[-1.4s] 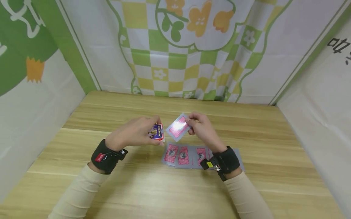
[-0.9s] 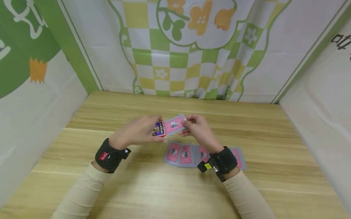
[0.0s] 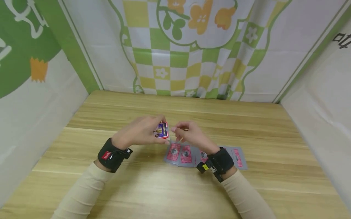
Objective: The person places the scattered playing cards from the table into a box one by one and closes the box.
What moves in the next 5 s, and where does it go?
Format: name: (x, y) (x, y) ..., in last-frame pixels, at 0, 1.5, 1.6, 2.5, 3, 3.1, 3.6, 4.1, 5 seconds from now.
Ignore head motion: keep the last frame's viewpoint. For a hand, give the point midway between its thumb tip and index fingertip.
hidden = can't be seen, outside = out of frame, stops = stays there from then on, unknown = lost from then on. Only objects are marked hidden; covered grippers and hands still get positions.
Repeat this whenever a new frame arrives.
pink-backed playing card: (186, 155) (180, 128) (179, 128) (170, 133) hidden hidden hidden hidden hidden
pink-backed playing card: hidden (186, 154) (186, 154) (186, 154) (186, 154) (186, 154) (186, 152) (187, 148) (173, 130)
right hand: (167, 132) (179, 119) (177, 118) (169, 128) (168, 130) (172, 131) (181, 148) (182, 136) (170, 129)

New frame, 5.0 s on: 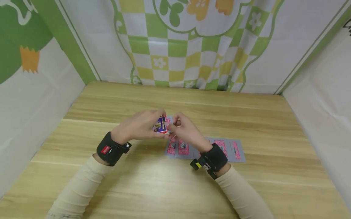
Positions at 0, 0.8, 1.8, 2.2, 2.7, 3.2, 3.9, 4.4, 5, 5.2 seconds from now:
pink-backed playing card: (183, 147) (183, 147) (182, 123) (180, 118) (174, 116) hidden hidden hidden hidden hidden
pink-backed playing card: hidden hidden (183, 145) (183, 145) (183, 145) (183, 145) (183, 145) (183, 136) (180, 119) (175, 120)
right hand: (167, 123) (179, 136) (179, 115) (179, 111) (173, 115) (172, 121) (180, 141) (182, 122) (184, 112) (179, 114)

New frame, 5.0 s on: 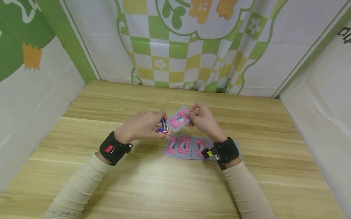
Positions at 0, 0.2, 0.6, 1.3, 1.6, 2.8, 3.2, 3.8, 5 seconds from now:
pink-backed playing card: (180, 119) (175, 120) (171, 121) hidden hidden hidden hidden hidden hidden
pink-backed playing card: (184, 145) (184, 145) (184, 145) (184, 145) (184, 145) (182, 120) (178, 118) hidden hidden
right hand: (184, 113) (179, 114) (171, 120) (180, 138) (180, 141) (184, 113) (182, 113) (167, 123) (181, 137)

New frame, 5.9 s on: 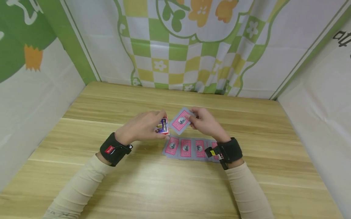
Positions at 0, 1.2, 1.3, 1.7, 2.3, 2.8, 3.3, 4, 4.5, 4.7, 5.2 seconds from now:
pink-backed playing card: (182, 120) (172, 127) hidden hidden hidden hidden hidden hidden hidden hidden hidden
pink-backed playing card: (186, 148) (186, 148) (186, 148) (186, 148) (187, 140) (186, 122) (179, 120) hidden hidden hidden hidden
pink-backed playing card: (172, 146) (172, 146) (172, 146) (172, 146) (172, 146) (172, 146) (172, 146) (172, 146) (174, 145) (172, 145) (177, 122)
right hand: (181, 116) (168, 130) (167, 130) (177, 135) (182, 133) (185, 114) (180, 113) (166, 124) (170, 143) (169, 139) (173, 122)

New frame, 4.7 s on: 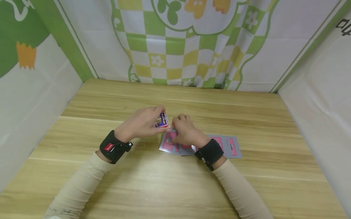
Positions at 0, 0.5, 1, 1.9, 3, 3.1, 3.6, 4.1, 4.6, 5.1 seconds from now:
pink-backed playing card: (170, 141) (175, 118) (182, 112) (175, 114) hidden hidden hidden hidden hidden hidden
pink-backed playing card: hidden (173, 136) (173, 136) (173, 136) (172, 136) (173, 134) (175, 135) (185, 110) (179, 113) (172, 116)
right hand: (168, 136) (171, 118) (178, 105) (169, 114) (171, 135) (171, 134) (173, 138) (181, 107) (177, 107) (169, 117)

